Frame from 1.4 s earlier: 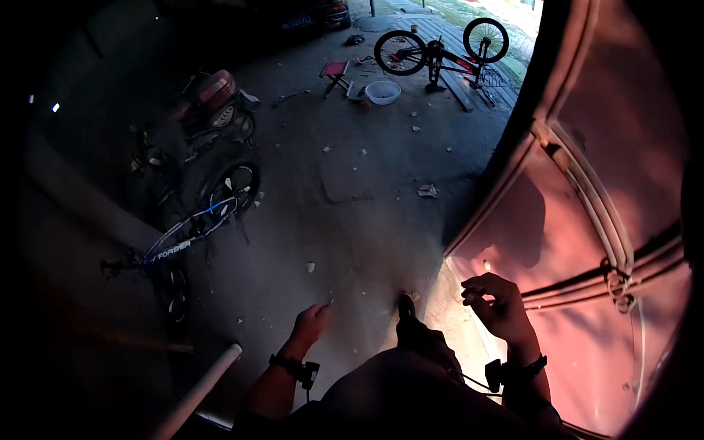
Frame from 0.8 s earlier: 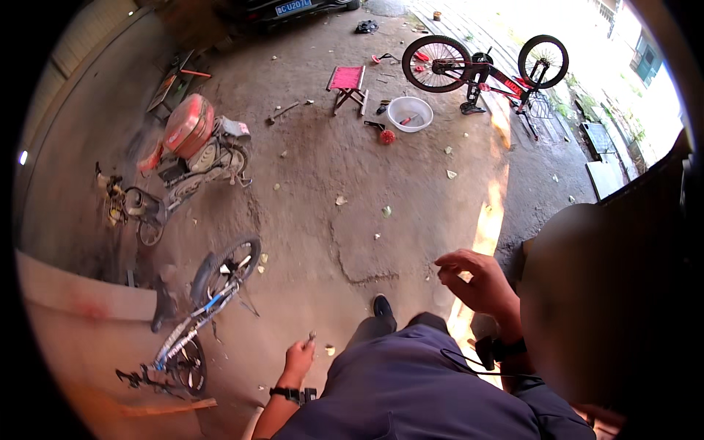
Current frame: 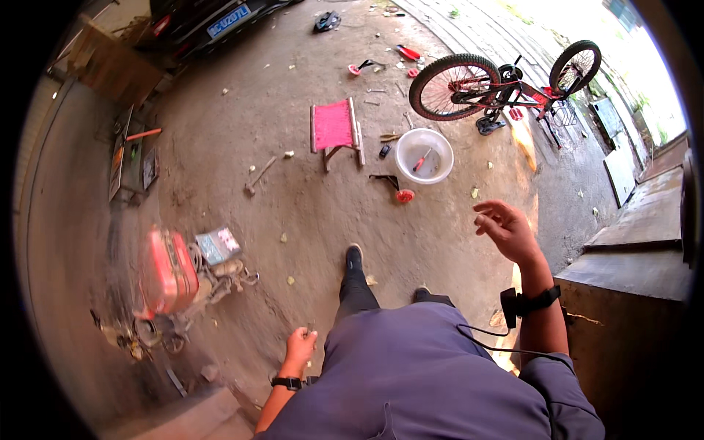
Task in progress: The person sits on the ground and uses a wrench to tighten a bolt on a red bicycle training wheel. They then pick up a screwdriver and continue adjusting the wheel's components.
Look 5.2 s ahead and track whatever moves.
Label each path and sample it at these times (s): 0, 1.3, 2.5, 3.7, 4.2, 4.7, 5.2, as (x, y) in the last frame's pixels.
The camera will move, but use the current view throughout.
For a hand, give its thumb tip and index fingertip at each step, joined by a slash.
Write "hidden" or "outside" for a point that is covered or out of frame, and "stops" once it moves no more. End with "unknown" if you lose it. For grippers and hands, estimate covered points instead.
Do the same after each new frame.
red training wheel with black bracket: (397, 190) (397, 190) (388, 199) (403, 200) (400, 153) (398, 142) (398, 142)
small silver open-end wrench: (309, 329) (401, 65) (377, 131) (395, 141) (395, 131) stops
left hand: (314, 333)/(311, 334) (398, 65)/(396, 70) (374, 128)/(369, 128) (388, 136)/(395, 140) (387, 127)/(395, 129) stops
right hand: (479, 222)/(475, 215) (467, 203)/(463, 207) (385, 195)/(380, 201) (399, 198)/(397, 202) (393, 147)/(395, 152) (388, 132)/(394, 138) (387, 132)/(396, 137)

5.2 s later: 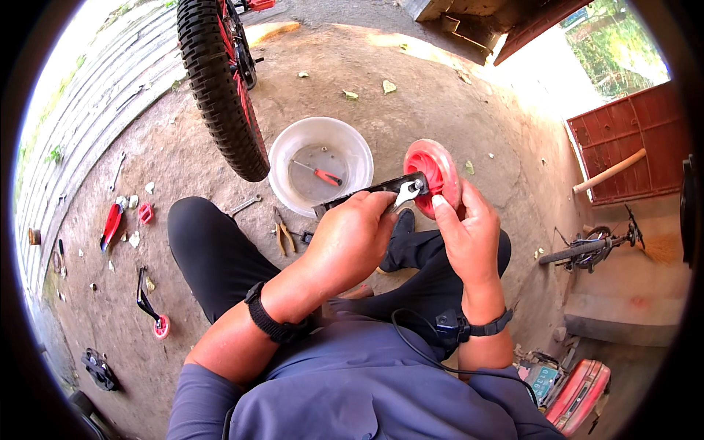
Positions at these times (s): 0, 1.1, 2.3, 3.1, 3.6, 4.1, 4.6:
red training wheel with black bracket: (420, 179) (417, 190) (404, 184) (386, 176) (334, 220) (313, 229) (273, 227)
small silver open-end wrench: (405, 194) (394, 204) (391, 198) (389, 193) (396, 194) (369, 195) (339, 187)
left hand: (391, 218)/(392, 199) (379, 229)/(380, 208) (371, 224)/(375, 202) (363, 222)/(372, 199) (372, 227)/(374, 203) (355, 227)/(352, 210) (327, 225)/(321, 210)
right hand: (441, 200)/(441, 177) (439, 207)/(442, 188) (429, 205)/(434, 182) (426, 203)/(430, 185) (433, 198)/(431, 189) (419, 192)/(421, 172) (395, 176)/(397, 152)

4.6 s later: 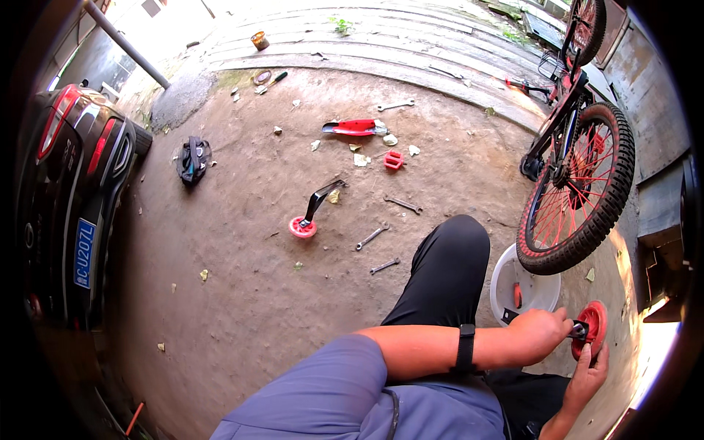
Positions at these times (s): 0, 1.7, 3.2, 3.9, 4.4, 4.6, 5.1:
red training wheel with black bracket: (586, 330) hidden outside outside (472, 73) (476, 88) (483, 85)
small silver open-end wrench: (576, 329) (515, 363) outside (414, 14) (441, 71) hidden hidden
left hand: (550, 339)/(557, 329) (512, 371)/(502, 375) outside/(435, 4) (414, 12)/(412, 16) (437, 69)/(436, 68) (439, 79)/(440, 78) (432, 84)/(431, 84)

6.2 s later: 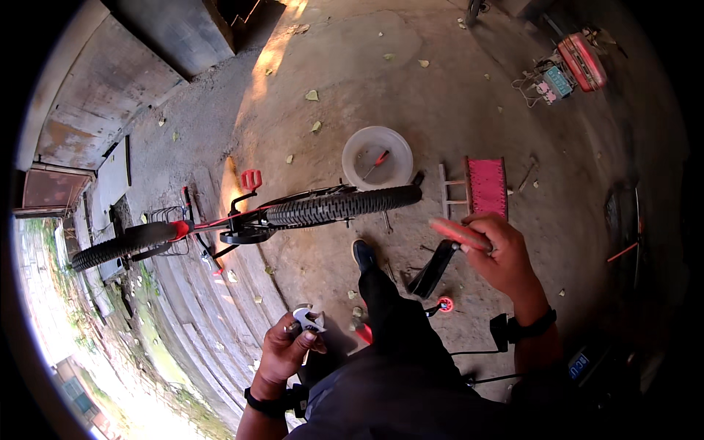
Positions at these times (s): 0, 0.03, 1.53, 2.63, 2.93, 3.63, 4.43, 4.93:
red training wheel with black bracket: (450, 244) (458, 238) (493, 84) (383, 85) (376, 94) (403, 98) (401, 123) (396, 118)
small silver open-end wrench: (293, 328) (294, 324) hidden (441, 168) hidden hidden hidden hidden
large adjustable wrench: (307, 322) (310, 318) (429, 234) (441, 160) (428, 181) (417, 199) (420, 200) (425, 190)
left hand: (313, 333)/(313, 315) (315, 329)/(316, 313) (439, 243)/(433, 242) (450, 163)/(447, 165) (432, 174)/(433, 177) (414, 192)/(419, 194) (421, 193)/(421, 192) (420, 185)/(420, 184)
right hand: (470, 249)/(469, 231) (479, 244)/(478, 225) (509, 77)/(501, 65) (384, 69)/(376, 68) (379, 74)/(371, 73) (401, 75)/(388, 75) (395, 109)/(386, 111) (392, 104)/(386, 105)

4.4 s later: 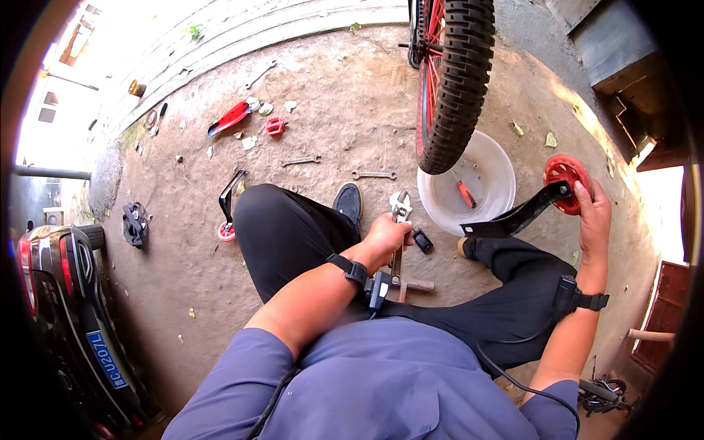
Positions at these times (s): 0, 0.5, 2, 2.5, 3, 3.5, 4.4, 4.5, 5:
red training wheel with black bracket: (549, 195) (550, 198) (552, 198) (550, 198) (549, 195) (551, 192) (570, 207) (572, 209) (578, 213)
large adjustable wrench: (399, 220) (410, 239) (434, 207) (434, 212) (448, 210) (440, 209) (533, 222) (533, 221) (542, 222)
left hand: (411, 223)/(411, 225) (420, 233)/(421, 235) (427, 222)/(425, 230) (428, 229)/(429, 234) (440, 227)/(443, 231) (419, 240)/(427, 230) (503, 253)/(502, 238) (504, 252)/(503, 237) (507, 254)/(509, 233)
right hand: (578, 182)/(571, 172) (575, 190)/(570, 184) (572, 194)/(570, 190) (571, 194)/(568, 189) (569, 190)/(566, 184) (571, 185)/(566, 182) (588, 203)/(585, 193) (589, 205)/(587, 196) (594, 210)/(590, 207)

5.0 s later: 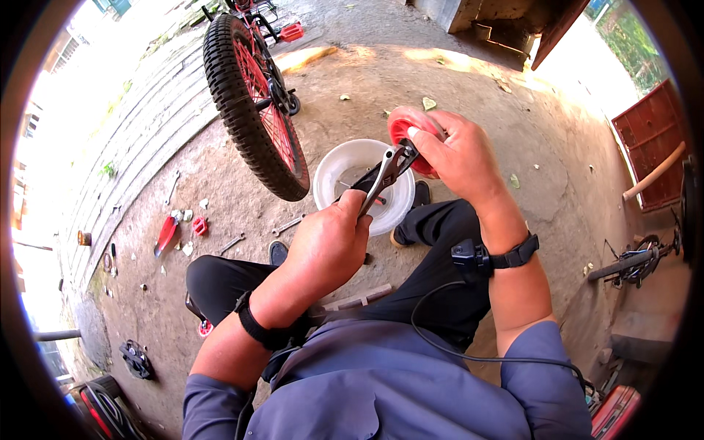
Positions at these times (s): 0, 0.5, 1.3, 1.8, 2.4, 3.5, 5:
red training wheel with black bracket: (408, 148) (410, 146) (414, 153) (410, 154) (400, 158) (395, 160) (391, 163)
large adjustable wrench: (382, 178) (390, 176) (345, 190) (337, 191) (327, 192) (243, 195) (245, 215)
left hand: (365, 222)/(358, 205) (374, 218)/(364, 202) (350, 202)/(351, 195) (347, 201)/(349, 199) (330, 199)/(336, 196) (237, 173)/(247, 173) (246, 215)/(258, 216)
right hand: (417, 135)/(422, 135) (419, 134)/(421, 137) (427, 137)/(429, 129) (425, 135)/(427, 129) (416, 136)/(417, 129) (413, 134)/(410, 129) (412, 138)/(406, 125)

